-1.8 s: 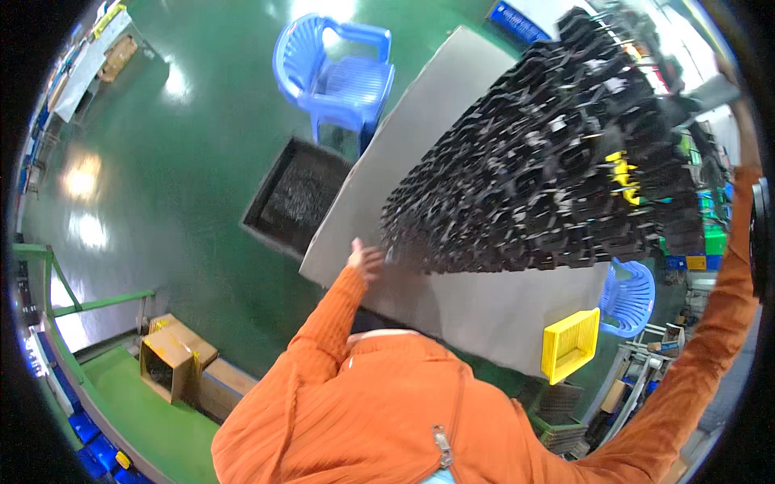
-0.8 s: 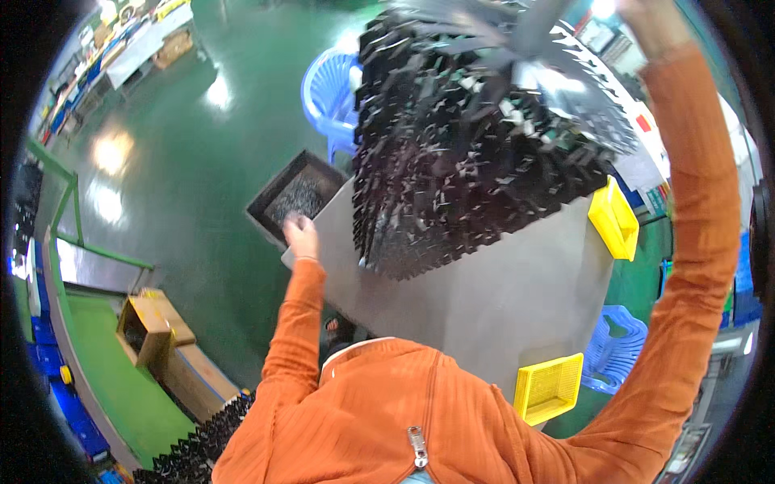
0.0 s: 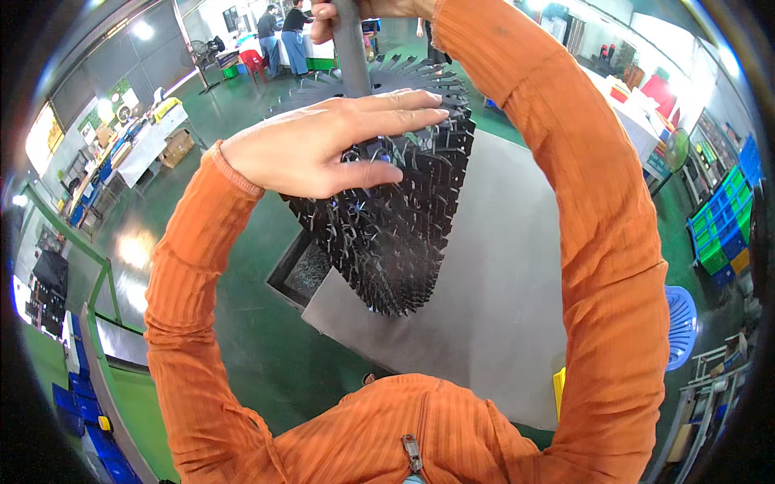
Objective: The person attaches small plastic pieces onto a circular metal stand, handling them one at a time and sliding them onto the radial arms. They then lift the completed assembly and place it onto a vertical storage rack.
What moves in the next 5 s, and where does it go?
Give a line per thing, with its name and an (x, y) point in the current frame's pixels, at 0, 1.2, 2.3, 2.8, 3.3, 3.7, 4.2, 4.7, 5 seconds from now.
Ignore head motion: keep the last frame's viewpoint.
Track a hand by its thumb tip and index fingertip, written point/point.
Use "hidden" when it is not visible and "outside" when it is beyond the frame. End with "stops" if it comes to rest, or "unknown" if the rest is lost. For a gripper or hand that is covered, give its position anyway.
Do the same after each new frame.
round metal rack hung with black buckles: (381, 194) (439, 162) (445, 171) (431, 181) (435, 174) (439, 167) (423, 156) (424, 166) (427, 173)
chain of black buckles: hidden (469, 188) (484, 201) (532, 221) (532, 242) hidden hidden hidden hidden
chain of black buckles: hidden hidden hidden hidden hidden hidden (466, 169) (506, 199) (531, 200)
left hand: (378, 177)/(440, 114) (443, 137)/(473, 108) (449, 138)/(486, 100) (409, 105)/(435, 76) unknown
right hand: outside/(299, 6) (482, 127)/(476, 127) (512, 152)/(505, 155) (580, 141)/(575, 141) (561, 180)/(567, 173) (491, 135)/(486, 121) (463, 123)/(453, 118) (546, 118)/(537, 117) (551, 141)/(550, 133)

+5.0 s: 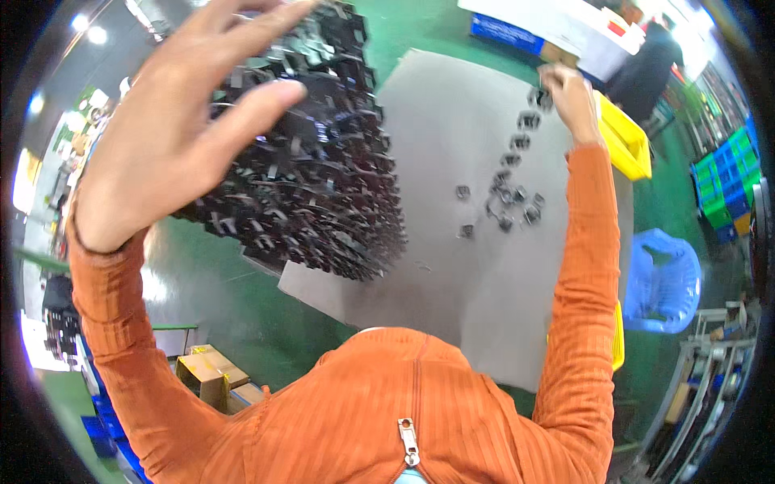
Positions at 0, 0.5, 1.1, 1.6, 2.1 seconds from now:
chain of black buckles: hidden (390, 144) (403, 143) (456, 155) hidden
left hand: (265, 89)/(306, 2) (289, 138)/(340, 28) (298, 128)/(354, 31) unknown
right hand: (543, 72)/(541, 62) (372, 57)/(353, 48) (398, 39)/(381, 39) (515, 33)/(504, 34) (477, 23)/(461, 9)

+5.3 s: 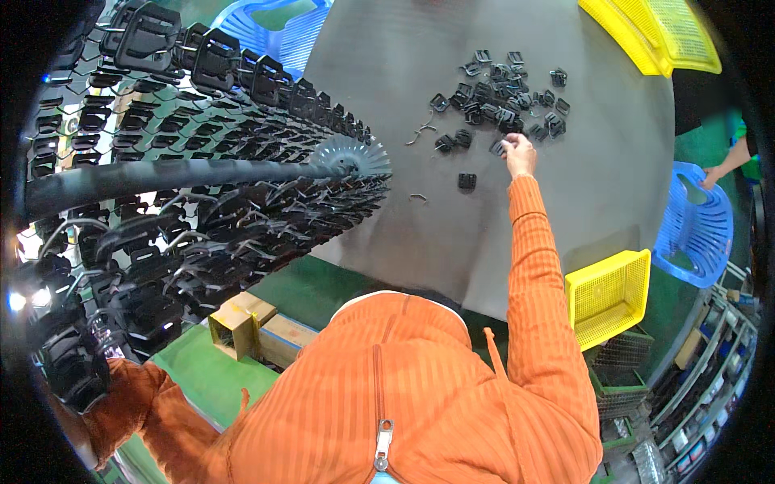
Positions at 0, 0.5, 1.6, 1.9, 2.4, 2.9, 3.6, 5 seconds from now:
round metal rack hung with black buckles: hidden hidden (88, 390) (79, 384) (93, 404) (76, 391) (92, 366) (65, 372)
small wire hook: (504, 144) (506, 72) hidden hidden hidden hidden hidden hidden
chain of black buckles: hidden hidden (139, 336) (479, 45) hidden hidden hidden hidden
chain of black buckles: hidden hidden hidden hidden hidden (128, 334) (376, 119) hidden
right hand: (508, 137)/(510, 137) (496, 77)/(503, 54) unknown

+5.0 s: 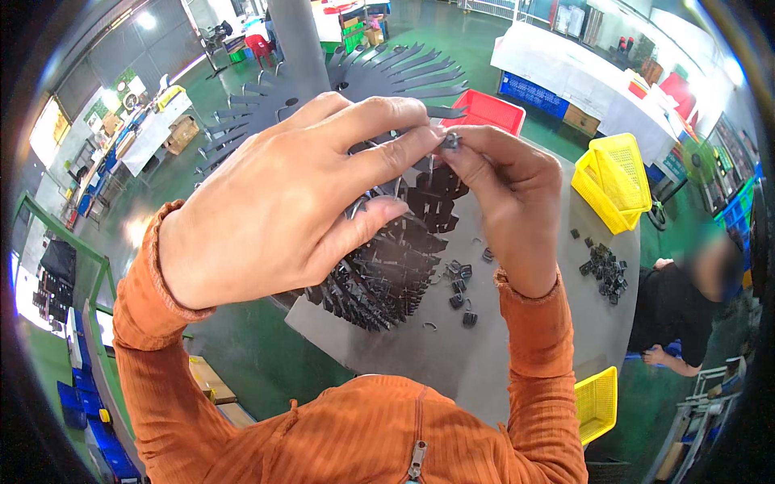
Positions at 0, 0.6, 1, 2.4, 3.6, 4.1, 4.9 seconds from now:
round metal rack hung with black buckles: (369, 218) (384, 231) (384, 240) (397, 230) (379, 249) (370, 236) (361, 252)
chain of black buckles: (442, 220) (535, 234) hidden hidden hidden hidden hidden
chain of black buckles: hidden hidden hidden hidden hidden (434, 228) (514, 234)
left hand: (378, 208)/(428, 136) (363, 163)/(404, 95) (366, 208)/(416, 106) (366, 205)/(411, 101) (366, 164)/(409, 88) (367, 208)/(422, 133) (365, 163)/(417, 104)
right hand: (452, 148)/(442, 141) (600, 165)/(592, 160) (578, 174)/(578, 159) (588, 175)/(591, 161) (615, 160)/(611, 155) (464, 162)/(449, 132) (592, 156)/(580, 150)

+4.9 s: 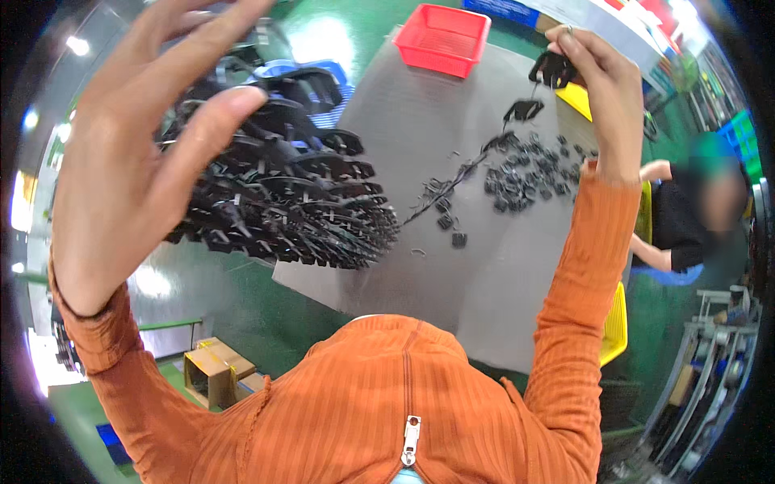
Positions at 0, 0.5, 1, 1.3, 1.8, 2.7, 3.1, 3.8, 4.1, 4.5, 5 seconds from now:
round metal rack hung with black buckles: (272, 175) (291, 150) (284, 146) (291, 156) (305, 153) (274, 155) (267, 150) (273, 135) (261, 142) (253, 145) (259, 130)
chain of black buckles: hidden hidden (393, 128) (476, 148) hidden hidden hidden hidden hidden hidden hidden
chain of black buckles: hidden hidden hidden hidden hidden (452, 155) (538, 137) hidden hidden hidden hidden
chain of black buckles: hidden hidden hidden hidden hidden hidden hidden (391, 122) (411, 120) (544, 134) hidden
left hand: (257, 67)/outside (254, 105)/outside (298, 103)/(343, 3) (266, 79)/outside (243, 110)/outside (282, 88)/(320, 2) (290, 86)/outside (292, 111)/(352, 10) (303, 102)/(368, 9) (298, 69)/outside (292, 124)/(331, 8)
right hand: (585, 50)/(569, 45) (559, 59)/(558, 42) (382, 31)/(366, 30) (540, 44)/(522, 39) (579, 67)/(583, 49) (515, 36)/(493, 35) (597, 77)/(594, 77) (393, 38)/(373, 33) (453, 29)/(435, 26) (594, 81)/(598, 68) (371, 41)/(349, 21)

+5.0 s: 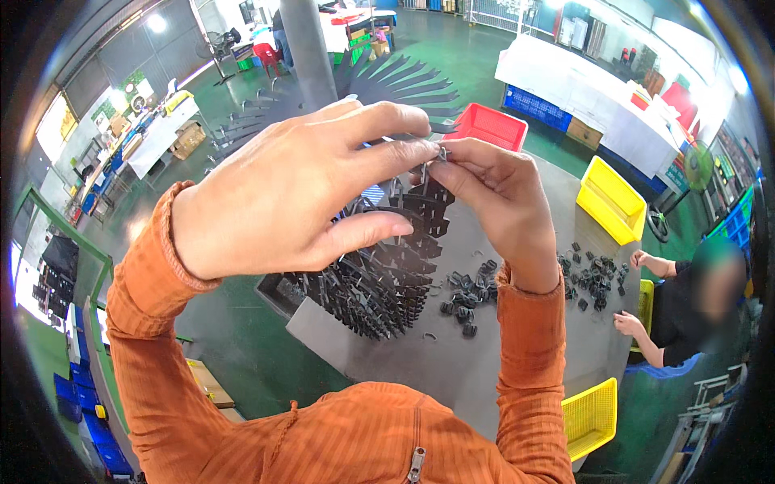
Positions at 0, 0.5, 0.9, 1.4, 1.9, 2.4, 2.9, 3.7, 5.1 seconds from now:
round metal rack hung with black buckles: (363, 224) (377, 230) (390, 243) (358, 241) (359, 235) (349, 209) (329, 216) (328, 211) (348, 222)
chain of black buckles: (434, 227) (450, 234) (463, 245) (540, 237) hidden hidden hidden hidden hidden
chain of black buckles: hidden hidden hidden hidden (433, 250) (466, 234) hidden hidden hidden
left hand: (387, 225)/(430, 147) (397, 215)/(450, 157) (412, 221)/(479, 169) (396, 199)/(441, 129) (376, 258)/(429, 169) (351, 209)/(408, 141) (330, 176)/(382, 99) (333, 189)/(379, 126) (346, 183)/(404, 128)
right hand: (441, 167)/(427, 146) (466, 167)/(453, 162) (492, 179)/(479, 173) (595, 183)/(598, 175) (447, 191)/(438, 162) (513, 166)/(498, 160) (544, 170)/(549, 148) (546, 155)/(535, 148) (549, 177)/(541, 169)

